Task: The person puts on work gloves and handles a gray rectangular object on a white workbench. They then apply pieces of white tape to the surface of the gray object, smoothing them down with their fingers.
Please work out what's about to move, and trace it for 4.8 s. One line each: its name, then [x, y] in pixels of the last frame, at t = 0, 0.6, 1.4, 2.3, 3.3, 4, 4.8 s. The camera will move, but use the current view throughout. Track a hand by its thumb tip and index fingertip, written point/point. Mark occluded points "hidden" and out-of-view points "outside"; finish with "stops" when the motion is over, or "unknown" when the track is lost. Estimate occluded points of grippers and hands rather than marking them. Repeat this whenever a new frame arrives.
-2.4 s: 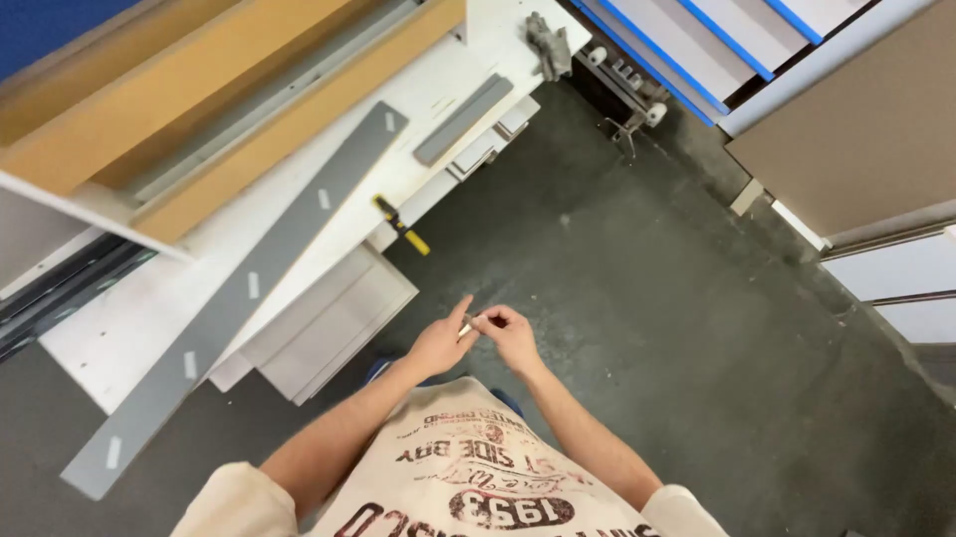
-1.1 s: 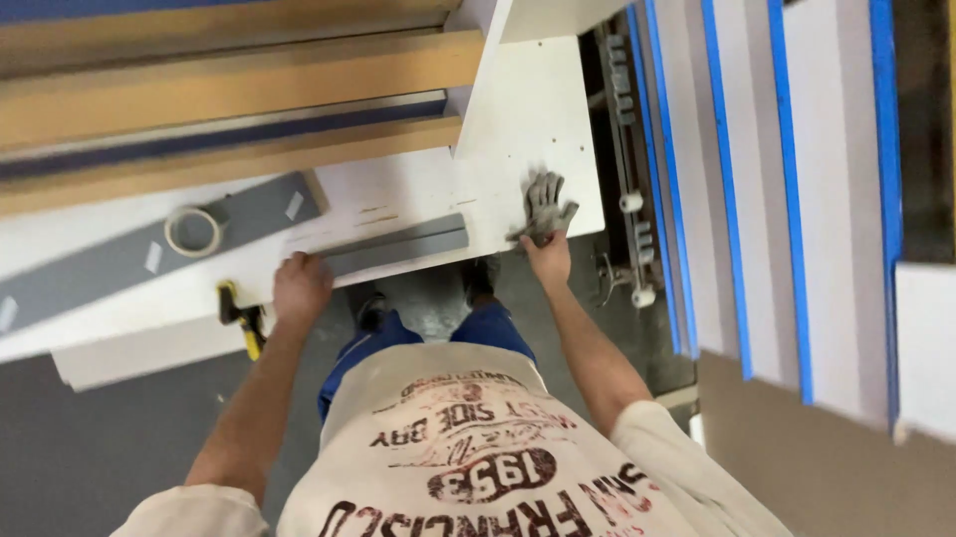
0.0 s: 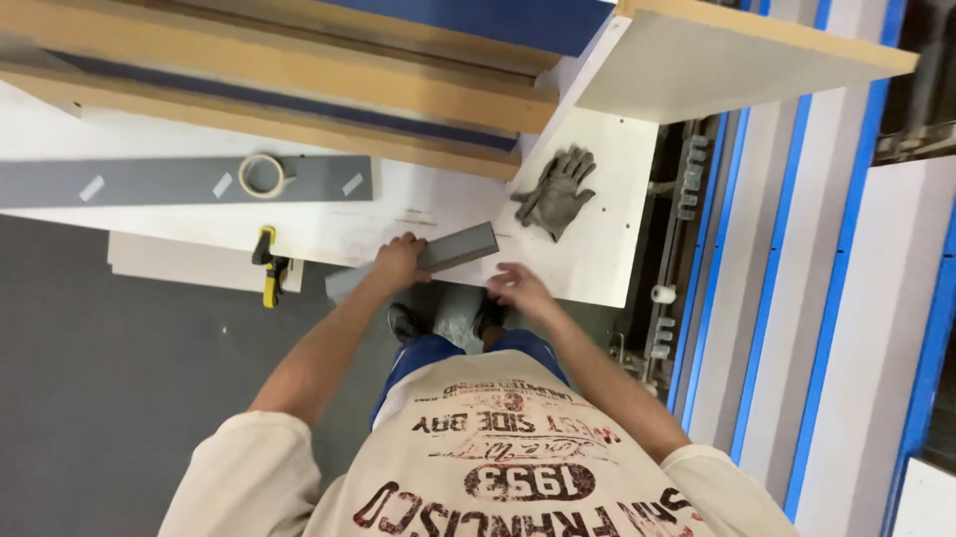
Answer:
short gray board strip: [414, 255] [414, 311] [404, 238] stops
short gray board strip: [418, 265] [429, 326] [571, 274] stops
left hand: [429, 281]/[422, 245] [445, 312]/[434, 281] [414, 241]/[421, 219] [564, 223]/[561, 217] [607, 363]/[605, 361] [612, 294]/[608, 292] [429, 242]/[426, 228]
right hand: [487, 286]/[501, 265] [460, 282]/[463, 281] [597, 273]/[594, 280] [578, 231]/[575, 216] [625, 262]/[604, 254] [585, 213]/[594, 206] [665, 238]/[658, 239]

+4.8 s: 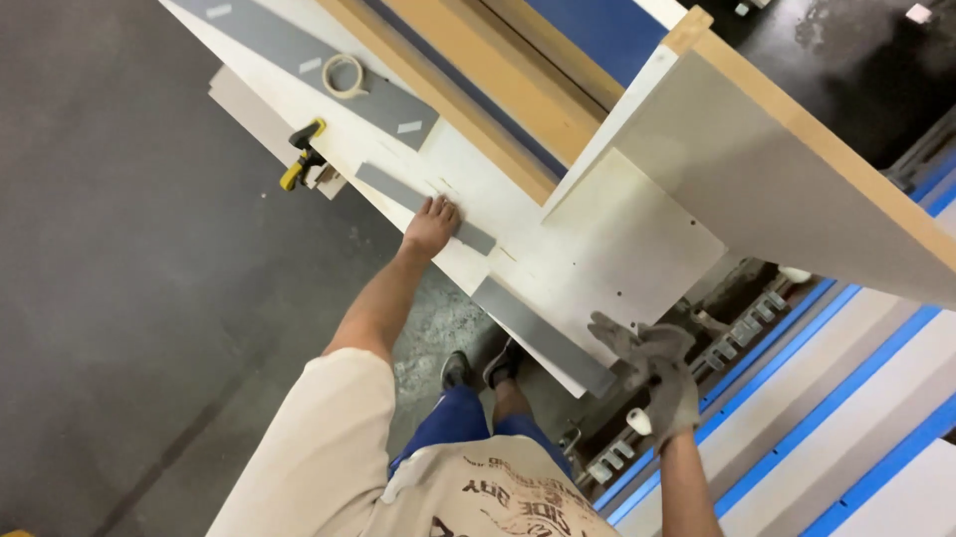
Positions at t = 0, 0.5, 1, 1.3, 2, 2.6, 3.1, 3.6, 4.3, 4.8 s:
short gray board strip: [426, 209] [375, 161] [270, 40] [274, 38] [266, 35] [266, 35] hidden hidden hidden hidden
short gray board strip: [542, 336] [542, 336] [542, 336] [542, 336] [543, 327] [395, 199] [286, 45] [274, 38] stops
left hand: [450, 226]/[456, 212] [403, 181]/[408, 176] [319, 77]/[321, 73] [312, 81]/[324, 75] [522, 322]/[539, 311] [392, 184]/[406, 181] [262, 34]/[293, 29] [294, 52]/[303, 32] [243, 219]/[247, 209] [208, 330]/[199, 321]
right hand: [654, 360]/[650, 358] [617, 356]/[613, 353] [511, 341]/[506, 341] [469, 320]/[464, 323] [480, 412]/[490, 414] [504, 391]/[502, 391] [450, 332]/[449, 332] [369, 224]/[385, 224] [329, 208]/[352, 193] [247, 340]/[256, 311]

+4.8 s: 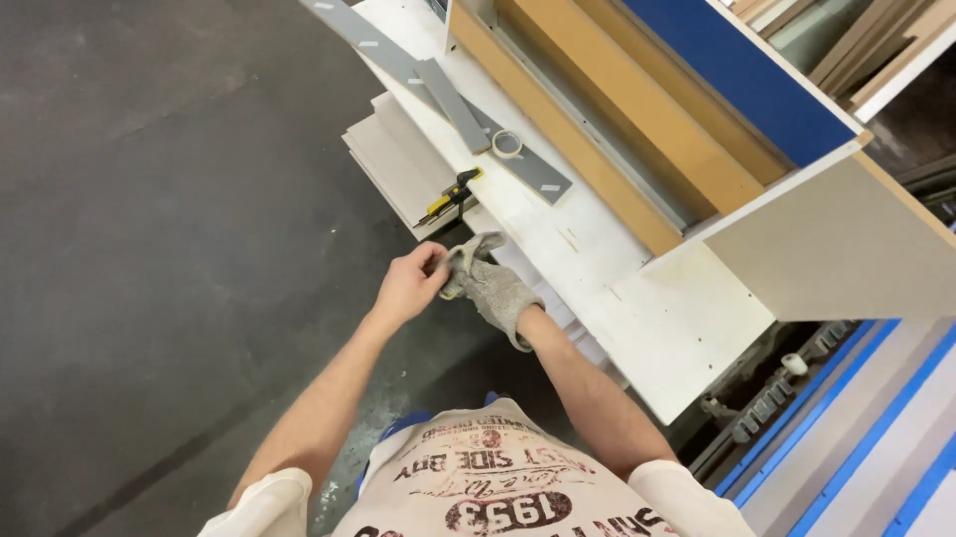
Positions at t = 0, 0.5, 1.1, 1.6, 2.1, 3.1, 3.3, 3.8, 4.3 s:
left hand: [449, 270]/[442, 262] [387, 293]/[381, 321] [370, 254]/[404, 250] [243, 301]/[314, 277] [199, 305]/[223, 294] [477, 345]/[479, 346] [531, 291]/[525, 284] [631, 343]/[633, 298] [689, 330]/[688, 281]
right hand: [462, 290]/[462, 273] [427, 331]/[444, 340] [351, 376]/[374, 381] [265, 417]/[284, 404] [267, 301]/[268, 320] [527, 259]/[548, 238] [600, 299]/[636, 292] outside outside

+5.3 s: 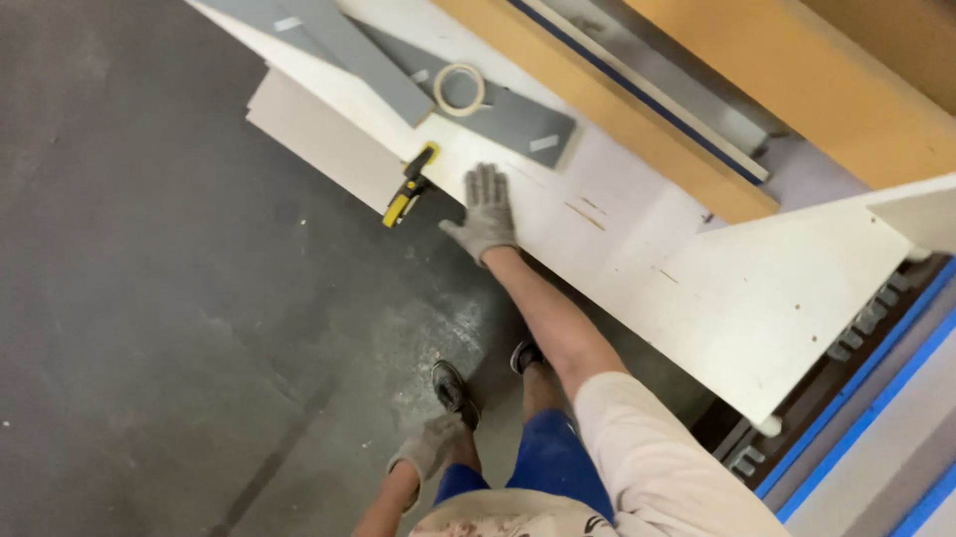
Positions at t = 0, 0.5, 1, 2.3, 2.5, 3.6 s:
short gray board strip: [366, 63] [366, 63] [366, 63] [357, 52] [346, 33] [242, 195]
left hand: [444, 437]/[460, 417] [148, 432]/[199, 372] outside/[130, 448] [344, 288]/[339, 296] [301, 257]/[306, 277] [137, 172]/outside
right hand: [439, 224]/[469, 173] [281, 384]/[263, 370] [209, 411]/[205, 373] [387, 113]/[398, 77] [376, 90]/[394, 53] [310, 287]/[286, 203]

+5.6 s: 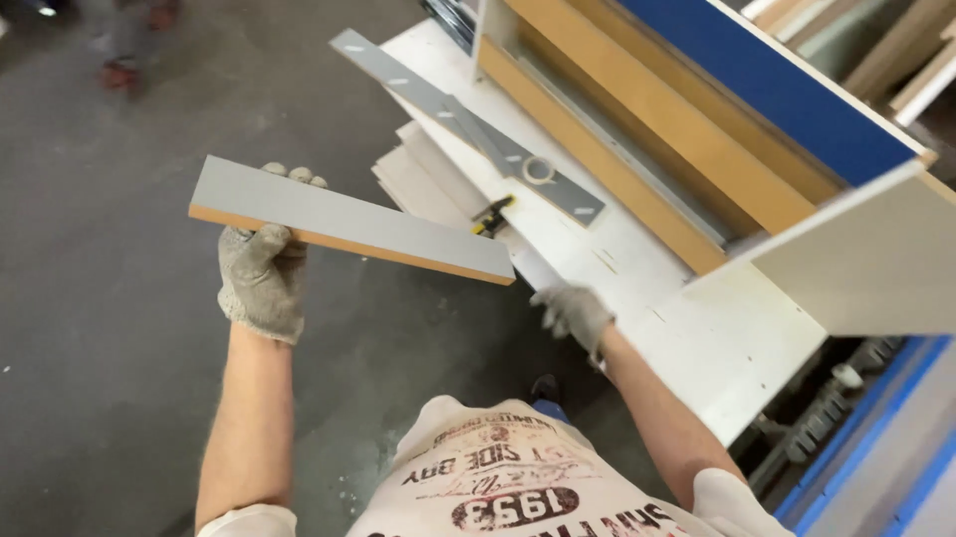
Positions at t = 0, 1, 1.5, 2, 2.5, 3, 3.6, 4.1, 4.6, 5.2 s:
short gray board strip: [478, 137] [478, 137] [478, 137] [481, 136] [385, 117] [431, 85] [446, 183] [361, 261] [345, 275] [607, 296]
short gray board strip: [351, 221] [651, 334] stops
left hand: [303, 223]/[287, 174] [473, 207]/[522, 208] [383, 241]/[414, 237] [381, 248]/[392, 256] [276, 60]/[295, 54] [423, 84]/[404, 80] [418, 139]/[397, 115] [405, 262]/[392, 251] [294, 282]/[283, 236] [578, 288]/[577, 250]
right hand: [536, 294]/[532, 300] [654, 336]/[665, 333] [470, 288]/[467, 282] [483, 171]/[502, 162] [423, 169]/[411, 141] [438, 171]/[428, 142] [484, 237]/[471, 202] [345, 320]/[336, 204] [470, 348]/[490, 278] [652, 372]/[666, 337]

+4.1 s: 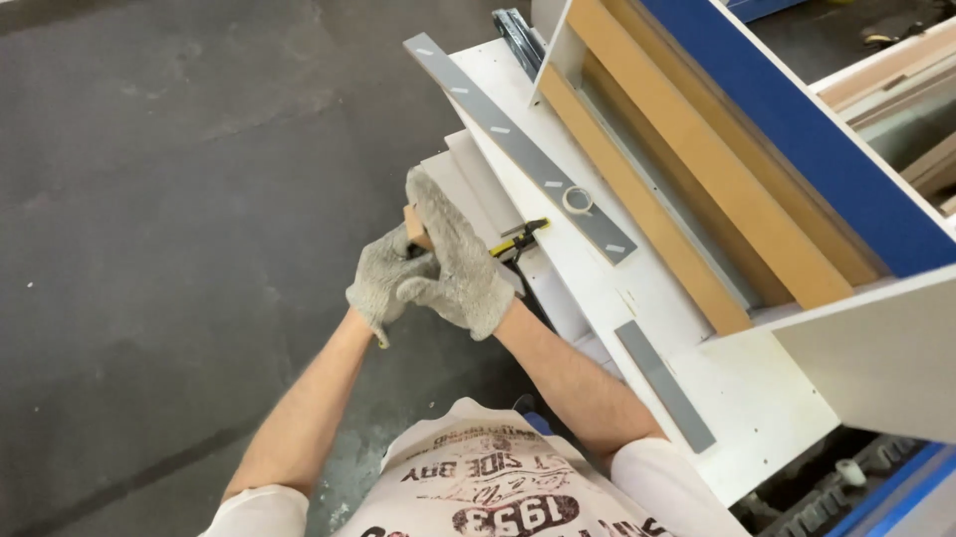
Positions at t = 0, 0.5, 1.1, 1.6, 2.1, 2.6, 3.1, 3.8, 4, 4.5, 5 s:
short gray board strip: [418, 231] [395, 243] [643, 319] [671, 374] [656, 376] [658, 376] [637, 383] [657, 380] stops
short gray board strip: [665, 386] [665, 386] [665, 386] [665, 386] [656, 361] [664, 366] [646, 373] [677, 369] stops
left hand: [448, 246]/[437, 233] [351, 237]/[349, 194] [608, 304]/[614, 268] [568, 360]/[565, 346] [616, 327]/[606, 311] [611, 326]/[611, 319] [588, 328]/[586, 323] [659, 365]/[642, 363] [685, 392]/[668, 395] [614, 383]/[613, 388] [545, 345]/[523, 345]
right hand: [391, 283]/[410, 172] [489, 343]/[522, 279] [659, 405]/[680, 374] [704, 426]/[709, 413] [689, 408]/[694, 398] [697, 433]/[722, 425] [691, 437]/[711, 431] [688, 406]/[672, 406] [638, 381]/[638, 372] [604, 393]/[601, 368] [577, 351]/[583, 357]

